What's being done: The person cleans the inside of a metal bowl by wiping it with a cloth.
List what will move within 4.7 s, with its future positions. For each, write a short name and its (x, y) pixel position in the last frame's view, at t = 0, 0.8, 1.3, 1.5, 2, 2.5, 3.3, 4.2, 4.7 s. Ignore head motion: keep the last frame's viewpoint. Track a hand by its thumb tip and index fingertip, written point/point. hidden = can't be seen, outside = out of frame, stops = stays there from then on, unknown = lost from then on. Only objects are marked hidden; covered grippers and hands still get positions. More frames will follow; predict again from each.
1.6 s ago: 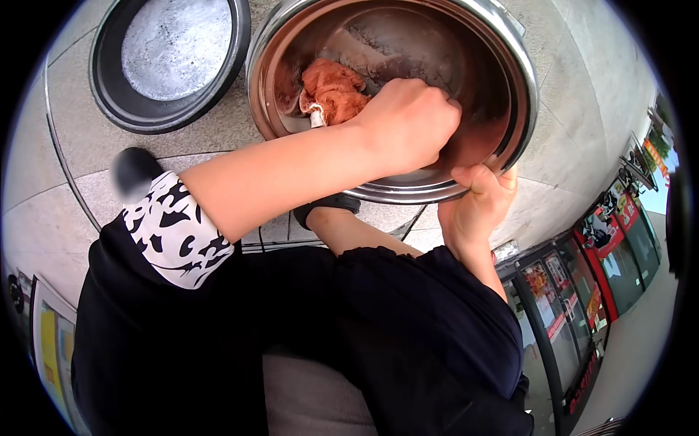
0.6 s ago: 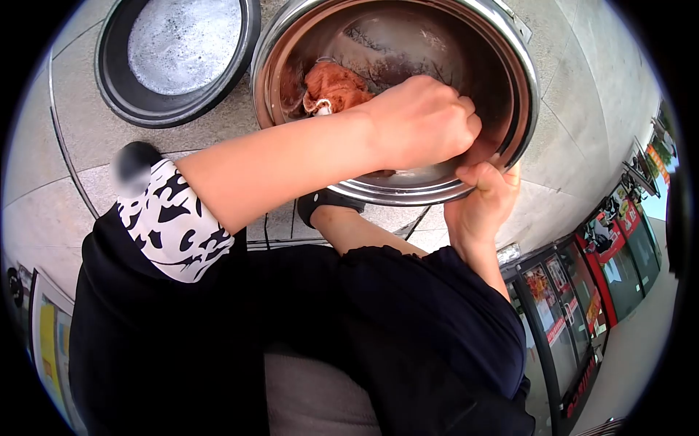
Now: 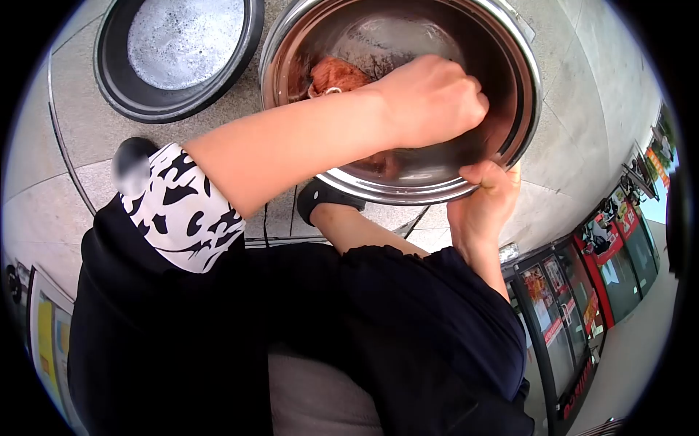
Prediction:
stainless steel bowl: (400, 89) (388, 98) (393, 94) (393, 92) (387, 102) (388, 101) (384, 106) (386, 111) (393, 101)
orange cloth with white trim: (339, 83) (332, 103) (354, 113) (355, 111) (350, 120) (342, 111) (342, 117) (328, 105) (339, 99)
left hand: (453, 117)/(454, 112) (448, 124)/(446, 120) (456, 82)/(446, 77) (453, 61)/(441, 58) (445, 93)/(440, 89) (448, 107)/(442, 101) (427, 143)/(426, 142) (384, 166)/(382, 164) (404, 145)/(399, 149)
right hand: (468, 167)/(483, 141) (462, 162)/(474, 144) (463, 162)/(474, 144) (464, 159)/(476, 144) (459, 161)/(472, 143) (458, 163)/(471, 143) (461, 168)/(472, 146) (466, 173)/(474, 148) (466, 170)/(479, 168)

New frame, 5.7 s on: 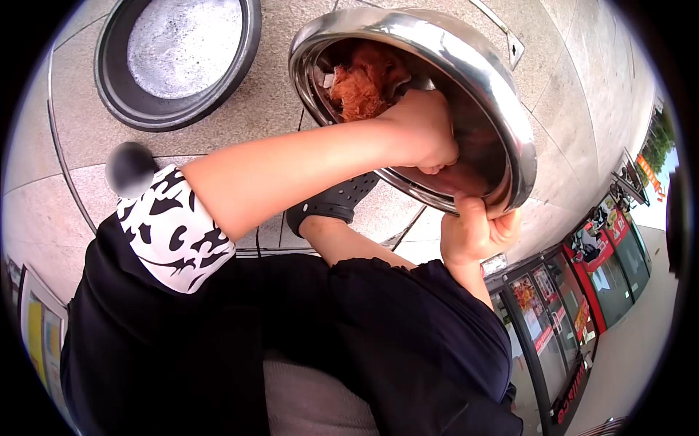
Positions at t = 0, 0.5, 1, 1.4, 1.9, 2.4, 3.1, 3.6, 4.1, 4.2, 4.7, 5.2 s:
stainless steel bowl: (415, 109) (400, 113) (397, 114) (400, 114) (399, 114) (403, 112) (402, 113) (405, 111) (413, 112) (408, 115) (408, 114) (394, 114)
orange cloth with white trim: (362, 87) (348, 92) (353, 95) (354, 96) (350, 95) (350, 98) (344, 94) (344, 92) (355, 96) (349, 95) (348, 93) (335, 103)
left hand: (431, 151)/(424, 152) (426, 136)/(428, 125) (429, 142)/(430, 131) (440, 147)/(438, 138) (440, 153)/(438, 149) (435, 147)/(428, 150) (415, 148)/(402, 145) (413, 164)/(412, 161) (424, 163)/(418, 160) (408, 171)/(399, 163) (401, 177)/(400, 174) (377, 165)/(376, 158)
right hand: (466, 192)/(478, 212) (462, 190)/(475, 210) (457, 188)/(464, 184) (457, 193)/(464, 180) (456, 192)/(473, 209) (458, 196)/(470, 180) (464, 201)/(479, 172) (465, 203)/(473, 186) (467, 201)/(476, 178) (468, 204)/(476, 183) (464, 199)/(473, 183) (464, 189)/(474, 166)

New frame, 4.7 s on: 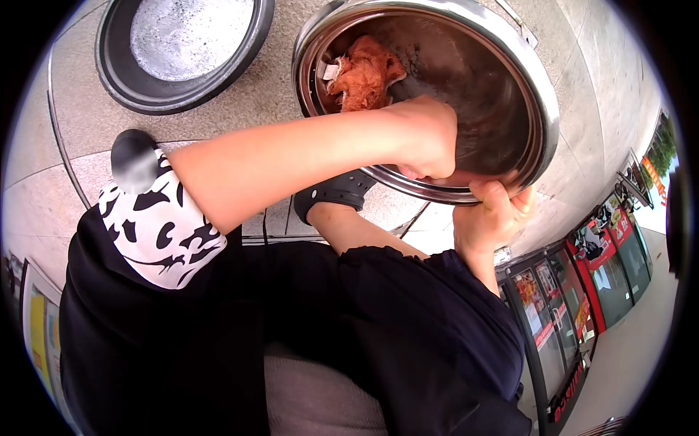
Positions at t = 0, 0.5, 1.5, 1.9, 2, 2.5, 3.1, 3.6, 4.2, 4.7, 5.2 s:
stainless steel bowl: (426, 98) (411, 98) (407, 117) (381, 113) (381, 114) (375, 109) (374, 117) (374, 117) (376, 119) (384, 111) (379, 120)
orange cloth with white trim: (364, 75) (349, 86) (408, 82) (363, 36) (341, 51) (361, 104) (335, 92) (334, 87) (345, 91) (342, 67) (350, 83)
left hand: (417, 163)/(415, 160) (392, 150)/(391, 144) (333, 57)/(332, 39) (401, 75)/(423, 61) (373, 83)/(390, 68) (416, 91)/(406, 84) (426, 94)/(414, 90) (436, 101)/(425, 97) (441, 136)/(436, 130) (443, 100)/(438, 95) (438, 125)/(431, 121)
right hand: (481, 188)/(491, 171) (481, 177)/(492, 155) (481, 165)/(450, 145) (471, 176)/(440, 142) (472, 173)/(442, 140) (463, 164)/(436, 136) (467, 167)/(437, 129) (463, 169)/(437, 132) (471, 174)/(438, 122) (472, 179)/(442, 131) (466, 181)/(440, 144)

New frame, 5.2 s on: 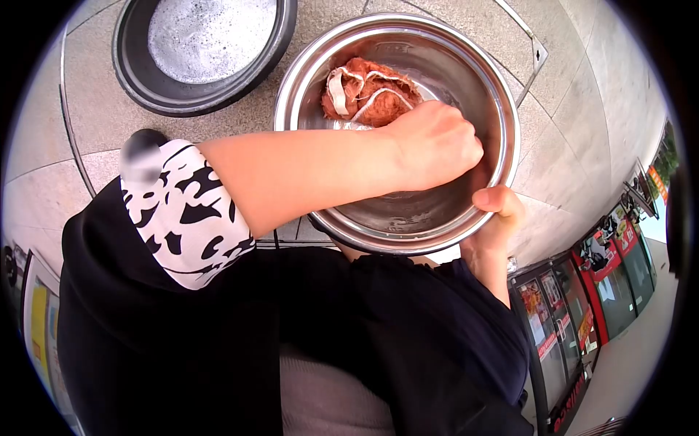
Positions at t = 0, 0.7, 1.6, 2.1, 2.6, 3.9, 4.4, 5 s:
stainless steel bowl: (396, 133) (399, 130) (411, 116) (411, 117) (415, 114) (422, 118) (405, 122) (424, 119)
orange cloth with white trim: (369, 95) (374, 87) (369, 69) (377, 74) (371, 65) (429, 75) (464, 174) (385, 63)
left hand: (453, 140)/(447, 135) (460, 135)/(454, 130) (453, 74)/(441, 74) (463, 91)/(451, 89) (474, 70)/(461, 71) (414, 87)/(407, 70) (455, 171)/(463, 166) (415, 88)/(419, 84)
right hand: (479, 195)/(455, 158) (481, 186)/(458, 161) (483, 186)/(463, 155) (483, 183)/(465, 151) (485, 182)/(464, 147) (486, 187)/(469, 155) (482, 196)/(464, 159) (489, 193)/(481, 149)

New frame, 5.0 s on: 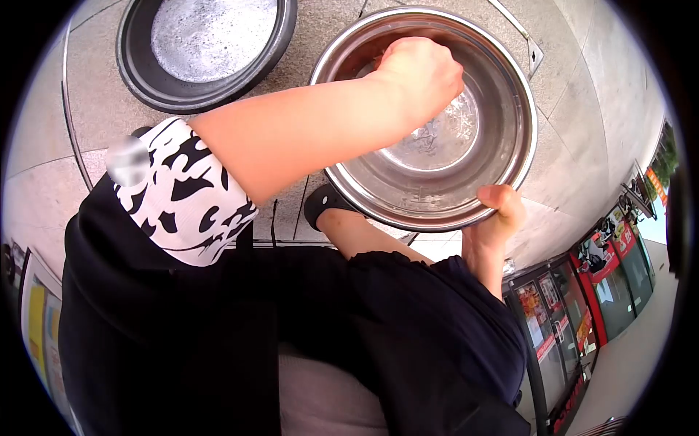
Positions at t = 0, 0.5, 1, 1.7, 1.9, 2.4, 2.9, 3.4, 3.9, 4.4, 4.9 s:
stainless steel bowl: (423, 118) (440, 117) (456, 108) (441, 111) (443, 113) (432, 117) (429, 119) (427, 117) (426, 120) (420, 119) (432, 117)
orange cloth with white trim: (384, 63) (393, 77) (402, 93) (389, 95) (388, 95) (380, 103) (379, 102) (376, 98) (377, 97) (375, 95) (378, 79)
left hand: (413, 88)/(418, 84) (415, 123)/(431, 111) (457, 168)/(458, 167) (447, 164)/(452, 163) (446, 173)/(451, 172) (443, 173)/(443, 170) (437, 171)/(435, 169) (430, 170)/(425, 168) (425, 179)/(426, 174) (419, 178)/(422, 176) (395, 150)/(402, 143)
right hand: (487, 190)/(478, 147) (496, 213)/(494, 156) (497, 222)/(505, 156) (491, 229)/(499, 167) (499, 226)/(501, 168) (501, 232)/(491, 164) (503, 219)/(492, 161) (496, 216)/(486, 162) (495, 218)/(484, 164) (492, 214)/(482, 161) (492, 219)/(491, 156)

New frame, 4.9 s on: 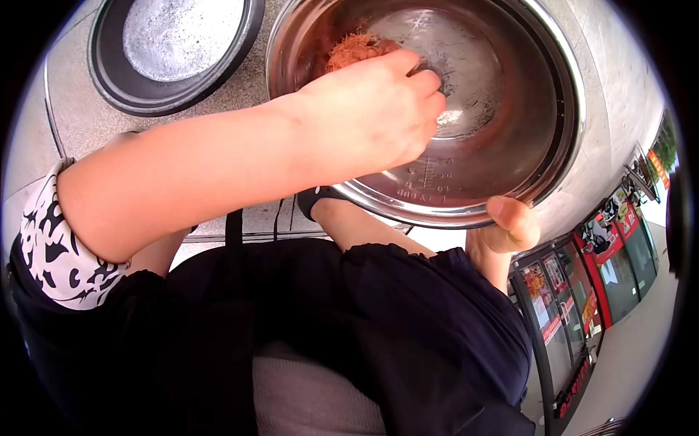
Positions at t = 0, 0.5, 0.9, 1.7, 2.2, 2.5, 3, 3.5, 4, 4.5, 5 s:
stainless steel bowl: (425, 96) (428, 90) (414, 95) (408, 94) (411, 90) (409, 91) (385, 104) (367, 116) (367, 118) (355, 125) (356, 125)
orange cloth with white trim: (360, 58) (370, 74) (358, 76) (356, 72) (358, 71) (353, 77) (333, 81) (316, 155) (316, 161) (308, 141) (310, 160)
left hand: (384, 136)/(392, 127) (422, 172)/(429, 167) (411, 152)/(408, 148) (403, 146)/(404, 141) (430, 143)/(423, 146) (429, 138)/(422, 141) (434, 143)/(430, 137) (425, 116)/(424, 113) (408, 130)/(408, 125) (401, 137)/(399, 131) (394, 121)/(392, 108)
right hand: (497, 210)/(493, 138) (491, 224)/(506, 136) (480, 205)/(494, 129) (467, 202)/(509, 122) (472, 204)/(496, 129) (477, 207)/(500, 118) (490, 192)/(470, 114) (478, 170)/(451, 115) (465, 167)/(442, 105) (451, 165)/(428, 105) (452, 166)/(434, 102)

